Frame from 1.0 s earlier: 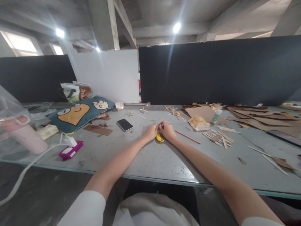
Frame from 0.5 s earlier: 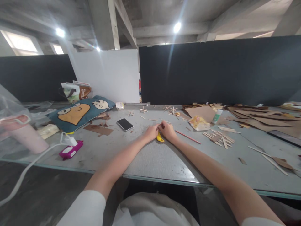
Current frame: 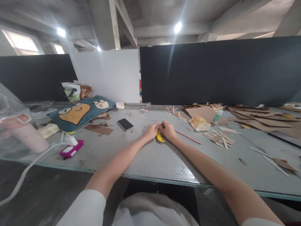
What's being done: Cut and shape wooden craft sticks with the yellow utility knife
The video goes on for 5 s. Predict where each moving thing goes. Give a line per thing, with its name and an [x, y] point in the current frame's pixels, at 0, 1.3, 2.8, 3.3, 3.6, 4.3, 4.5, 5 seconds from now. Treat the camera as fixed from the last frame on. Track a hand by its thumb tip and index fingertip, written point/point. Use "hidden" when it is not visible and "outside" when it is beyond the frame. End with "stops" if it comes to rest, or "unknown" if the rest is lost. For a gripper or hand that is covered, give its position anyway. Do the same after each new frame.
short wooden craft stick: [160, 124] [160, 125] [159, 124] [159, 124] [159, 124] [158, 123] [156, 119] [155, 117]
left hand: [157, 128]/[162, 125] [157, 129]/[161, 126] [160, 127]/[161, 126] [160, 128]/[161, 126] [160, 128]/[161, 126] [159, 126]/[160, 125] [157, 123]/[157, 123] [156, 118]/[155, 120]
right hand: [160, 127]/[161, 128] [161, 127]/[160, 128] [159, 123]/[159, 125] [160, 124]/[159, 126] [160, 124]/[160, 126] [159, 123]/[159, 125] [159, 123]/[159, 125] [156, 133]/[155, 134]

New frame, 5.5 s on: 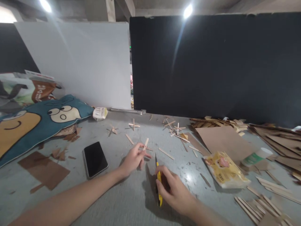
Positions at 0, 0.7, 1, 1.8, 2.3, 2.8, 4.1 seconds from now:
yellow utility knife: [159, 184] [171, 188] [169, 191] [166, 186] [169, 187] stops
short wooden craft stick: [146, 144] [151, 148] [152, 150] [156, 152] stops
left hand: [148, 149]/[145, 150] [151, 154]/[152, 149] [152, 155]/[154, 151] [153, 159]/[157, 154] [154, 159]/[157, 155] [153, 155]/[151, 161] [153, 156]/[151, 163]
right hand: [158, 182]/[155, 178] [161, 179]/[160, 177] [160, 183]/[156, 176] [158, 182]/[153, 172] [158, 182]/[154, 171] [160, 179]/[156, 168] [160, 178]/[156, 169]

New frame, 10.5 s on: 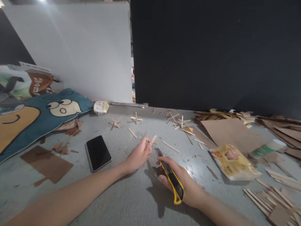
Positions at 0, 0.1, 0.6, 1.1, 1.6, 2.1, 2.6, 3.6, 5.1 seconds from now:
yellow utility knife: [171, 177] [171, 176] [181, 168] [177, 168] [175, 169] [175, 170] [175, 169] [177, 170] [184, 162]
short wooden craft stick: [153, 140] [153, 139] [160, 145] [165, 158] [164, 159] [164, 160] [163, 159] [162, 152] [163, 150]
left hand: [152, 143]/[151, 146] [151, 143]/[151, 146] [161, 150]/[160, 151] [165, 160]/[166, 160] [165, 164]/[168, 163] [164, 163]/[168, 163] [164, 163]/[168, 163] [161, 154]/[162, 154] [156, 146]/[156, 149]
right hand: [161, 177]/[157, 162] [162, 176]/[158, 161] [170, 162]/[169, 160] [168, 164]/[167, 161] [168, 167]/[166, 163] [168, 164]/[166, 163] [167, 164]/[166, 163] [167, 163]/[166, 163] [174, 156]/[176, 158]

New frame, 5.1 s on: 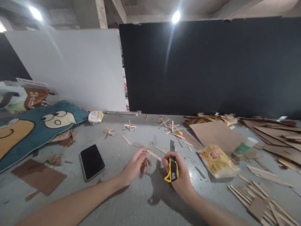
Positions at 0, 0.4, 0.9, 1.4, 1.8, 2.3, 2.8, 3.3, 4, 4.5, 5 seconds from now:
yellow utility knife: [173, 164] [166, 170] [167, 173] [168, 178] [167, 181] [167, 181] [166, 180] [164, 181] [170, 172] [165, 182] [164, 179]
short wooden craft stick: [154, 155] [152, 156] [146, 149] [147, 150] [150, 150] [148, 150] [150, 150] stops
left hand: [147, 151]/[149, 155] [158, 164]/[158, 166] [151, 154]/[150, 161] [149, 153]/[151, 152] [152, 155]/[151, 158] [150, 153]/[150, 157] [151, 154]/[150, 159] [151, 155]/[150, 161] [151, 155]/[150, 160] [151, 154]/[151, 157] [152, 156]/[153, 155]
right hand: [164, 159]/[166, 161] [158, 170]/[160, 168] [157, 168]/[155, 160] [155, 173]/[153, 164] [159, 173]/[157, 164] [159, 173]/[155, 168] [159, 172]/[154, 166] [158, 174]/[154, 169] [158, 167]/[154, 168] [158, 174]/[151, 170] [158, 173]/[152, 169]

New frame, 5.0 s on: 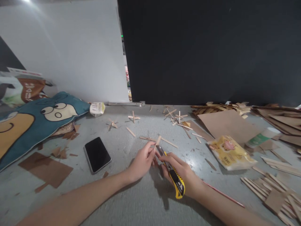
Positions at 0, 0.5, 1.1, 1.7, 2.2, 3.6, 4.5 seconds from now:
yellow utility knife: [173, 173] [174, 174] [173, 172] [172, 173] [177, 169] [176, 158] [175, 162]
short wooden craft stick: [158, 142] [158, 143] [157, 142] [157, 142] [158, 143] [161, 154] [158, 151]
left hand: [159, 149]/[159, 148] [159, 150]/[159, 151] [159, 148]/[159, 151] [159, 148]/[159, 151] [159, 149]/[158, 151] [163, 153]/[160, 161] [162, 151]/[159, 155]
right hand: [165, 166]/[159, 162] [167, 166]/[160, 162] [165, 166]/[159, 162] [165, 167]/[159, 162] [167, 165]/[162, 158] [166, 155]/[168, 155] [164, 158]/[166, 158]

